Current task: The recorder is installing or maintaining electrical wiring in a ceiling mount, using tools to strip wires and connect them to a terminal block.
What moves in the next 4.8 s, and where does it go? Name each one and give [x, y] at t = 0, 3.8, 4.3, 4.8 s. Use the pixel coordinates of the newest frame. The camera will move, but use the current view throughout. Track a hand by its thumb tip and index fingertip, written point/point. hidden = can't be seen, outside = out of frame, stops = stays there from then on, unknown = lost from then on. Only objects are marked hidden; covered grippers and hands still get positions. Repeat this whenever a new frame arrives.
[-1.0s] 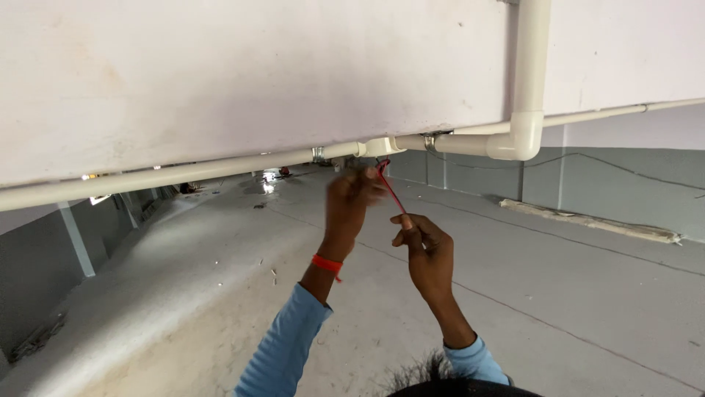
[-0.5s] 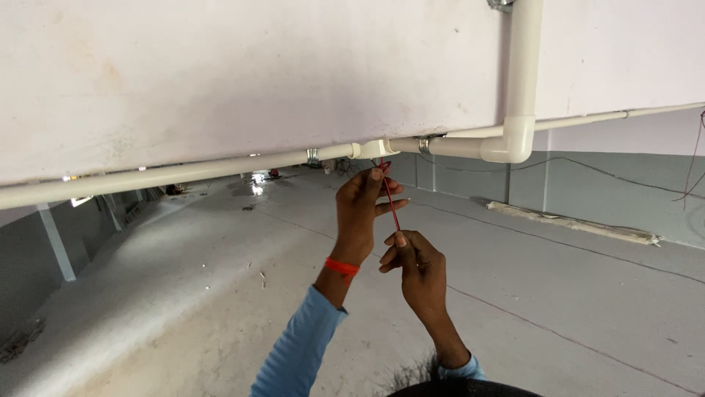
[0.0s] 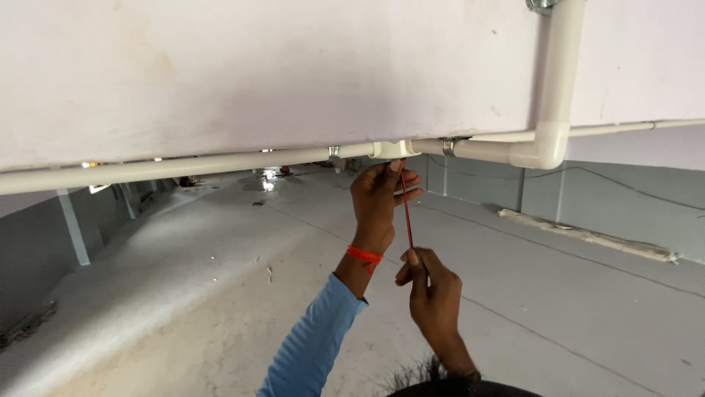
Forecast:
red insulated wire: [407, 210] [405, 241] [444, 255] [437, 240]
black insulated wire: [405, 210] [405, 241] [451, 260] [437, 242]
left hand: [400, 164]/[406, 168] [388, 274]/[408, 267] [444, 262]/[438, 252] [453, 253]/[441, 248]

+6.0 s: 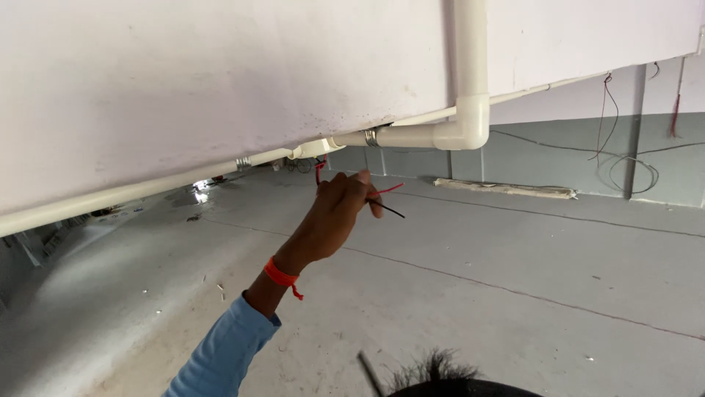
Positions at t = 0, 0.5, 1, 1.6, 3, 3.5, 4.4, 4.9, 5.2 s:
red insulated wire: [344, 191] [343, 198] [337, 198] [322, 206] [326, 204] [325, 204] [321, 208] stops
black insulated wire: [367, 200] [359, 198] [360, 196] hidden [349, 210] [349, 213] stops
red-handled pliers: [374, 382] hidden hidden [390, 244] [396, 241] [396, 242] [395, 236] [389, 247] [392, 249]
left hand: [367, 192]/[370, 209] [381, 191]/[378, 204] [380, 209]/[376, 210] [375, 205]/[369, 213] [376, 206]/[377, 213] [376, 211]/[374, 216] [367, 214]/[368, 222] [367, 217]/[360, 222] [371, 226]/[362, 221]

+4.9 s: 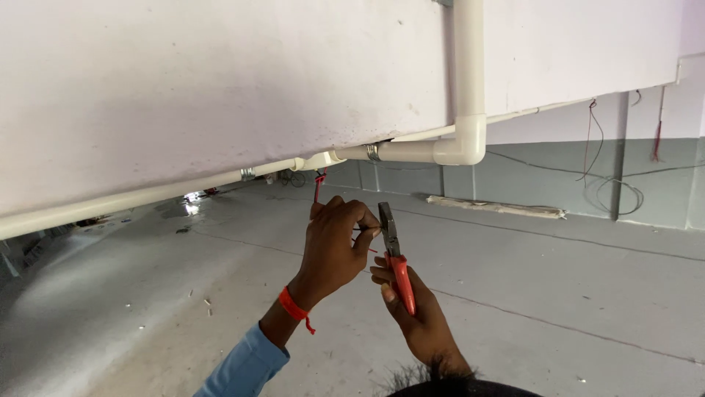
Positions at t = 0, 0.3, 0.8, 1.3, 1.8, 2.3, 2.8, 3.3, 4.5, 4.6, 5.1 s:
black insulated wire: [356, 228] [355, 227] [353, 224] [353, 219] [349, 220] [345, 221] [341, 222] [340, 223] [346, 228] stops
red-handled pliers: [395, 258] [398, 260] [429, 261] [399, 261] [402, 273] [394, 279] [392, 262] [386, 257] stops
left hand: [375, 228]/[369, 233] [380, 237]/[371, 232] [398, 251]/[364, 235] [364, 217]/[365, 226] [362, 249]/[367, 242] [372, 243]/[371, 245] [359, 225]/[365, 224] [360, 223]/[358, 218] [366, 228]/[363, 222] [367, 230]/[364, 226] [356, 223]/[361, 228]
right hand: [385, 284]/[382, 261] [385, 282]/[381, 280] [411, 283]/[403, 262] [385, 291]/[379, 262] [389, 297]/[380, 273] [381, 308]/[373, 284] [380, 292]/[374, 261] [375, 292]/[364, 264] [374, 278]/[368, 266] [374, 278]/[368, 270] [370, 272]/[377, 241]

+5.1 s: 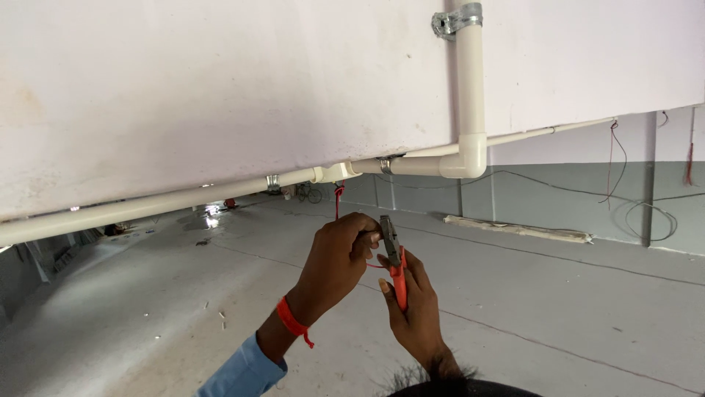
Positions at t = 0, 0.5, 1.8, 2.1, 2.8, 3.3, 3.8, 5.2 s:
black insulated wire: [359, 240] [357, 242] [344, 224] stops
red-handled pliers: [395, 265] [389, 272] [403, 270] [411, 287] [396, 287] [394, 287] [395, 287] [398, 283]
left hand: [370, 232]/[375, 237] [382, 254]/[358, 249] [349, 255]/[361, 244] [359, 264]/[365, 257] [370, 254]/[375, 254] [369, 256]/[371, 258] [374, 257]/[373, 258] [378, 265]/[371, 254]
right hand: [382, 281]/[389, 251] [381, 292]/[376, 270] [390, 289]/[391, 263] [394, 300]/[395, 277] [378, 305]/[387, 267] [378, 305]/[385, 268] [381, 303]/[379, 288] [382, 311]/[385, 285]

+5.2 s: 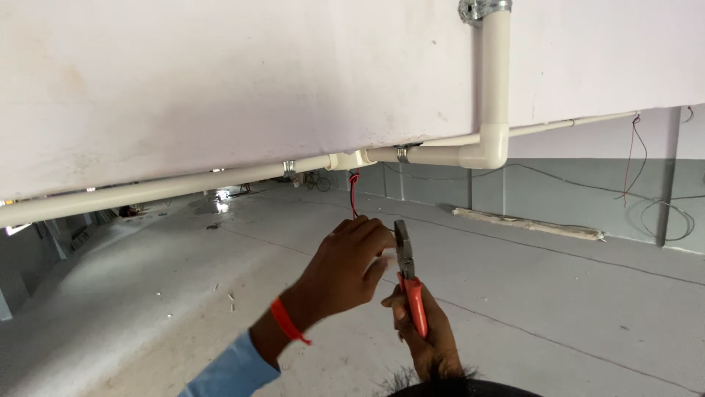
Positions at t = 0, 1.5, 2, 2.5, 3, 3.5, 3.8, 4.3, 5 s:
red insulated wire: [356, 218] [345, 232] [344, 238] [343, 230] [336, 226] stops
red-handled pliers: [410, 280] hidden outside hidden hidden hidden hidden hidden hidden
left hand: [392, 262]/[385, 251] [371, 292]/[359, 271] [353, 268]/[358, 263] [357, 266]/[358, 261] [350, 256]/[359, 245] [359, 251]/[354, 254] [350, 252]/[351, 251] [356, 253]/[352, 254] [357, 251]/[354, 253]

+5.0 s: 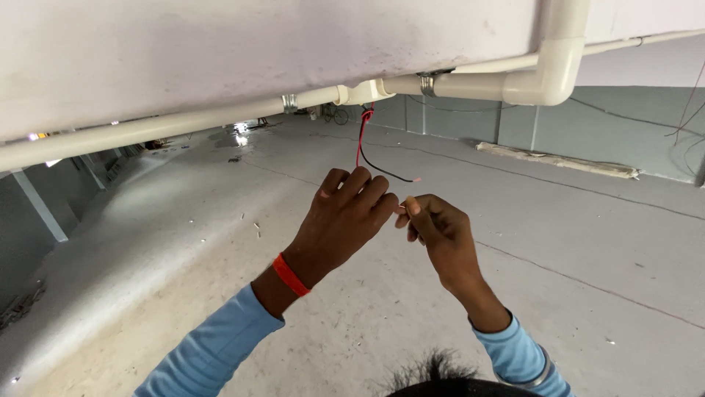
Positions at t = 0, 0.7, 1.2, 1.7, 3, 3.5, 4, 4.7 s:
left hand: [380, 201]/[377, 204] [382, 200]/[387, 200] [388, 199]/[384, 202] [383, 198]/[384, 201] [400, 197]/[397, 194] [400, 191]/[392, 197] [395, 188]/[388, 192] [393, 189]/[386, 199]
right hand: [412, 205]/[399, 215] [412, 194]/[412, 188] [413, 189]/[407, 198] [416, 190]/[406, 197] [429, 195]/[431, 203] [417, 206]/[429, 192] [424, 208]/[419, 204] [417, 198]/[410, 211]

